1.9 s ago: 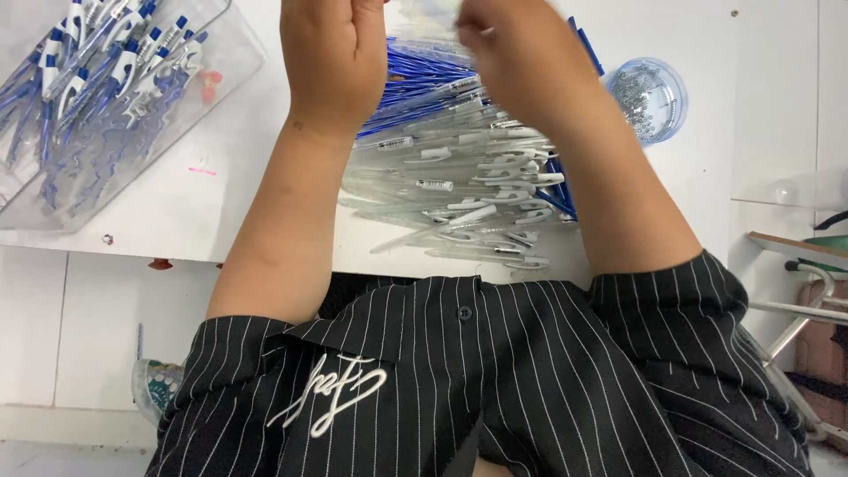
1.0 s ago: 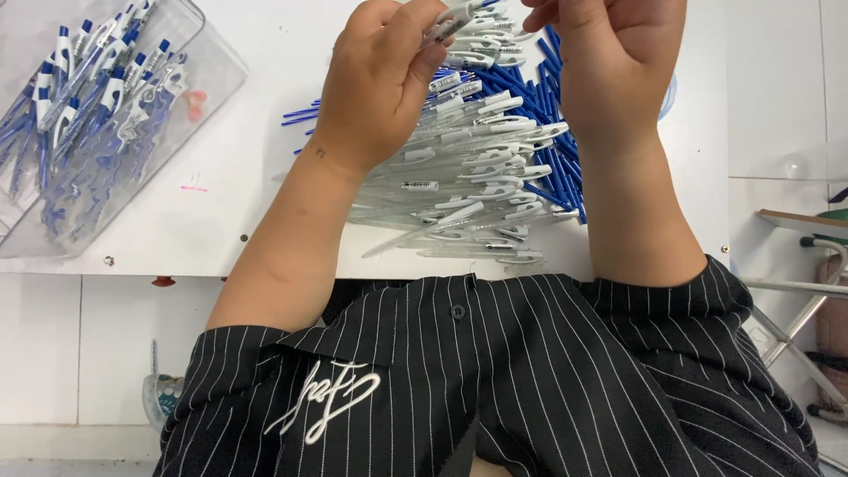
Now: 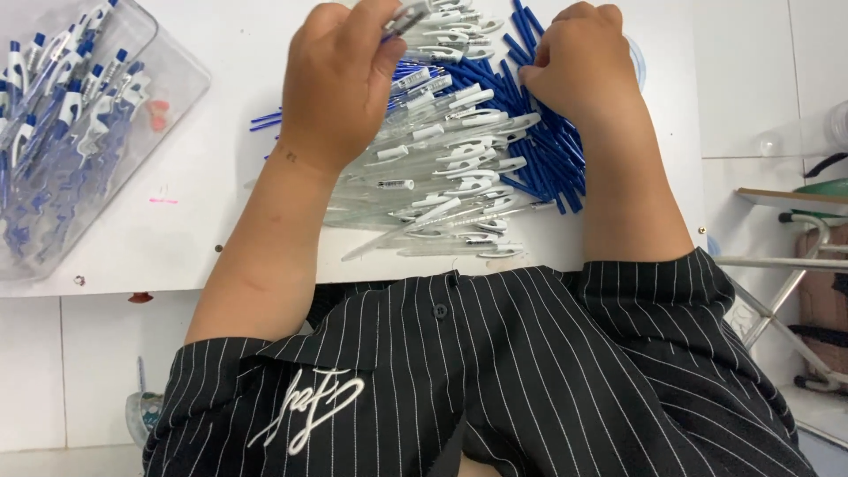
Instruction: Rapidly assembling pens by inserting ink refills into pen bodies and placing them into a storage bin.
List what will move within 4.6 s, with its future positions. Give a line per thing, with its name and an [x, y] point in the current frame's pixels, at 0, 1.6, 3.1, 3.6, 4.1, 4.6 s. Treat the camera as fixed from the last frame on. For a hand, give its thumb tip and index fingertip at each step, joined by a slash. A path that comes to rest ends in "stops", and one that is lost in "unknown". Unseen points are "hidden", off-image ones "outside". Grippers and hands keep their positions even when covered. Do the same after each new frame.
clear pen barrel with white clip: [403, 21] [437, 56] hidden hidden hidden hidden
clear pen barrel with white clip: hidden hidden hidden [428, 21] [363, 20] [366, 29]
left hand: [391, 39]/[397, 10] [434, 81]/[429, 55] [355, 31]/[356, 4] [401, 52]/[398, 16] [356, 39]/[368, 18] [358, 42]/[368, 25]
right hand: [525, 67]/[543, 71] [478, 33]/[473, 38] [465, 40]/[460, 32] [457, 38]/[464, 35] [610, 45]/[617, 58] [598, 72]/[609, 71]

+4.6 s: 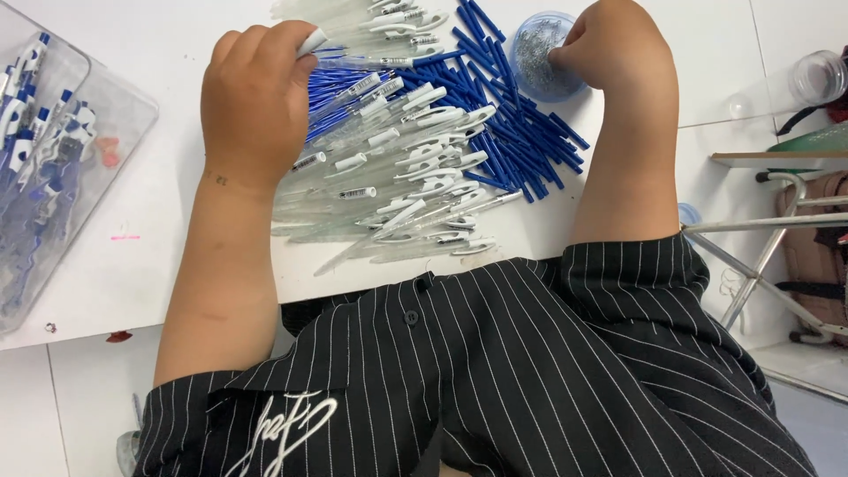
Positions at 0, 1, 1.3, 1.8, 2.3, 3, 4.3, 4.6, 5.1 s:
clear pen barrel with white clip: [309, 42] [368, 76] [358, 72] [201, 27] [189, 33] [287, 51] [348, 70] [353, 76] [359, 72]
blue pen plunger tube: hidden hidden hidden hidden hidden hidden [432, 37] [409, 34] [406, 42]
left hand: [302, 56]/[309, 38] [365, 88]/[365, 72] [358, 82]/[356, 63] [210, 16]/[213, 18] [196, 20]/[202, 32] [295, 59]/[299, 43] [349, 83]/[346, 61] [359, 92]/[351, 72] [357, 95]/[355, 49]
right hand: [555, 59]/[567, 57] [406, 67]/[396, 54] [382, 66]/[372, 50] [304, 89]/[316, 83] [312, 45]/[320, 53] outside [434, 32]/[427, 41] [424, 22]/outside [411, 27]/[410, 39]

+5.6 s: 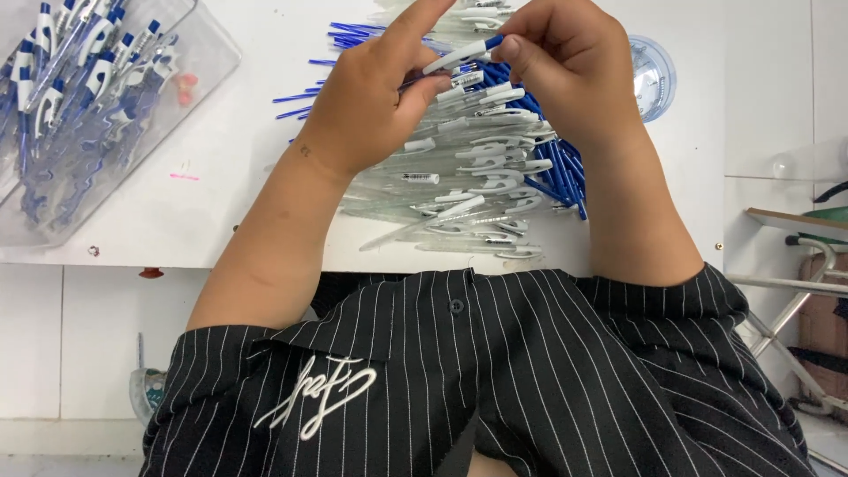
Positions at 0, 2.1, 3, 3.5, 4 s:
clear pen barrel with white clip: hidden [416, 31] [448, 59] [451, 62] [342, 8]
small metal spring: hidden hidden [506, 51] [470, 55] hidden
left hand: [446, 80]/outside [404, 44]/[416, 20] [445, 69]/[447, 46] [446, 71]/[443, 58] [369, 0]/outside
right hand: [507, 39]/[502, 40] [654, 31]/[667, 12] [523, 53]/[517, 54] [487, 57]/[480, 60] [413, 27]/[415, 39]

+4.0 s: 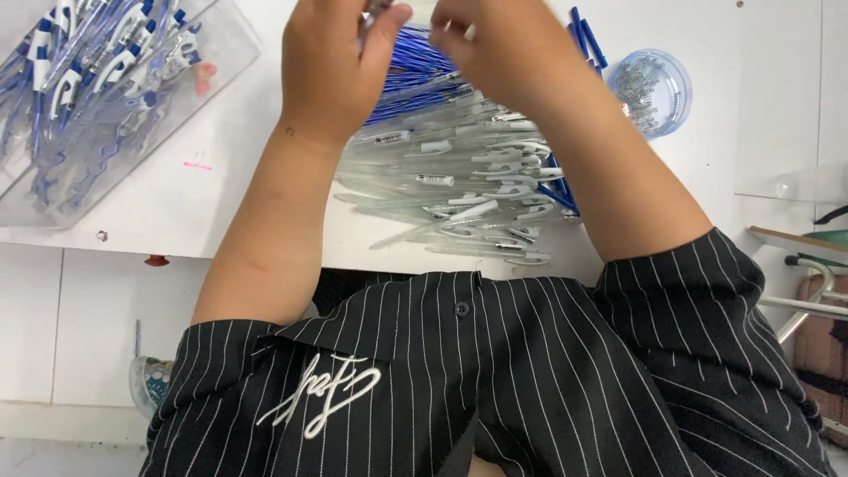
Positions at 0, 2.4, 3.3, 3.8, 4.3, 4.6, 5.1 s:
clear pen barrel with white clip: [372, 11] [423, 34] [457, 55] [459, 64] [456, 63] [459, 64] [464, 67]
blue pen plunger tube: hidden hidden [531, 27] [532, 42] [505, 55] [489, 61] [490, 65]
left hand: [399, 5]/outside [451, 57]/[426, 33] [466, 71]/[469, 43] [465, 80]/[471, 48] stops
right hand: [438, 33]/[439, 44] [522, 8]/[547, 5] [548, 56]/[515, 10] [519, 57]/[529, 36] [487, 59]/[483, 76] [500, 48]/[491, 72] [497, 42]/[500, 86]

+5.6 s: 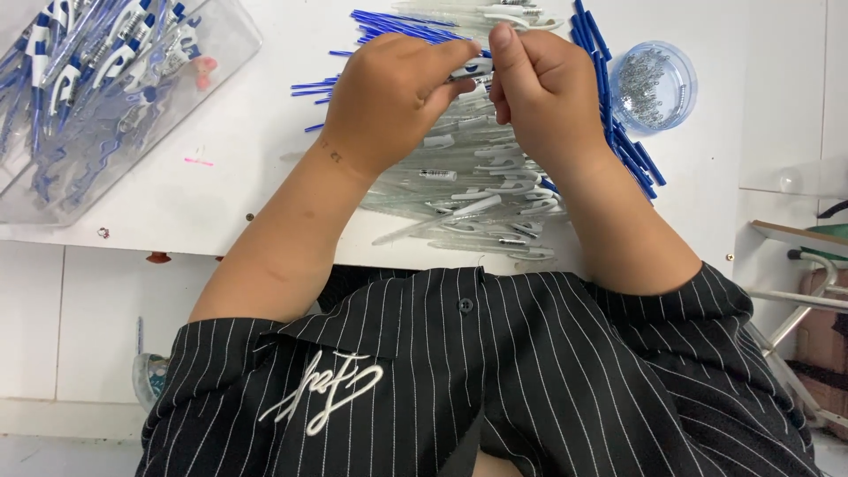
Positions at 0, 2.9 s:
left hand: [470, 78]/[473, 51] [522, 70]/[552, 3]
right hand: [500, 31]/[495, 102] [630, 47]/[623, 45]

